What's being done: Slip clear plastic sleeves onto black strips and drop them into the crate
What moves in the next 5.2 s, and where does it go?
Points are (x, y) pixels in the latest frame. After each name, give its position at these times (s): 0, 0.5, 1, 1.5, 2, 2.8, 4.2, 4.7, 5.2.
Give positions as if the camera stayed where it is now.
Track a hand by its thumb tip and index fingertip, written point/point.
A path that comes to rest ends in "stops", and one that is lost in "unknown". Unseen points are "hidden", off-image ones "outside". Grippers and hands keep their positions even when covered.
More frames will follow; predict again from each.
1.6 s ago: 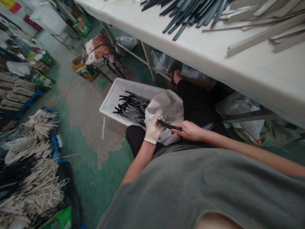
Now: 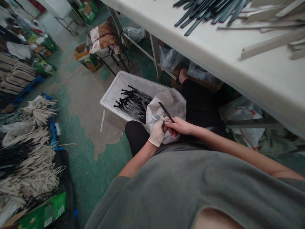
black strip: (165, 123) (161, 118) (161, 118) (159, 113) (160, 115) (169, 127) (175, 116) (162, 114) (136, 100)
clear plastic sleeve: (153, 119) (143, 114) (140, 115) (140, 115) (142, 112) (151, 123) (171, 135) (148, 119) (139, 104)
black strip: (167, 113) (166, 117) (167, 118) (164, 112) (167, 112) (171, 125) (186, 91) (200, 76) (190, 82)
left hand: (160, 115)/(166, 117) (153, 112)/(158, 111) (152, 111)/(158, 110) (155, 108)/(162, 107) (149, 107)/(156, 106) (159, 114)/(167, 113) (180, 120)/(181, 124) (132, 96)/(137, 100) (132, 87)/(134, 89)
right hand: (164, 125)/(168, 133) (167, 121)/(170, 125) (167, 121)/(172, 125) (168, 118)/(172, 122) (166, 119)/(172, 124) (165, 119)/(158, 121) (173, 102)/(172, 107) (186, 85)/(184, 89) (190, 87)/(192, 86)

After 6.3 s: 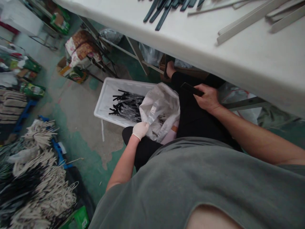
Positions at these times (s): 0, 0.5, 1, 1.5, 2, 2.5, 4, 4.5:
black strip: (193, 90) (168, 110) (159, 103) (156, 103) (164, 122) (161, 121) (149, 118) (153, 124)
clear plastic sleeve: (152, 114) (154, 124) (159, 126) (162, 124) (148, 117) (149, 118) (130, 124) (136, 122)
left hand: (147, 125)/(148, 129) (149, 130)/(154, 129) (161, 134)/(163, 130) (164, 128)/(165, 129) (143, 116)/(150, 114) (152, 117)/(156, 115) (141, 117)/(144, 116) (142, 119)/(145, 116)
right hand: (193, 94)/(190, 93) (164, 120)/(164, 129) (157, 122)/(160, 121) (156, 116)/(160, 116) (172, 128)/(177, 134) (166, 124)/(168, 128) (155, 123)/(148, 114) (157, 138)/(149, 131)

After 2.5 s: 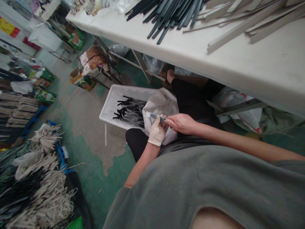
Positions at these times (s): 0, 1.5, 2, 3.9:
black strip: (163, 120) (152, 117) (156, 121) (164, 110)
clear plastic sleeve: (152, 117) (135, 123) (140, 121) (164, 134)
left hand: (154, 116)/(159, 115) (144, 116)/(147, 115) (145, 118)/(148, 115) (171, 128)/(169, 128)
right hand: (167, 121)/(169, 125) (157, 120)/(151, 113) (159, 131)/(151, 126) (158, 88)/(156, 95)

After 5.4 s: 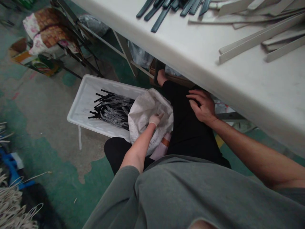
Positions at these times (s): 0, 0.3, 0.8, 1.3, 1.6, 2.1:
clear plastic sleeve: hidden hidden hidden hidden (146, 113) (154, 122)
left hand: (165, 116)/(162, 120) (164, 114)/(163, 115) (156, 113)/(157, 118) (161, 116)/(161, 118) (149, 120)/(149, 121) (148, 136)/(148, 134)
right hand: (190, 101)/(184, 98) (189, 101)/(183, 98) (185, 102)/(181, 99) (186, 101)/(181, 98) (184, 102)/(179, 99) (166, 121)/(160, 120)

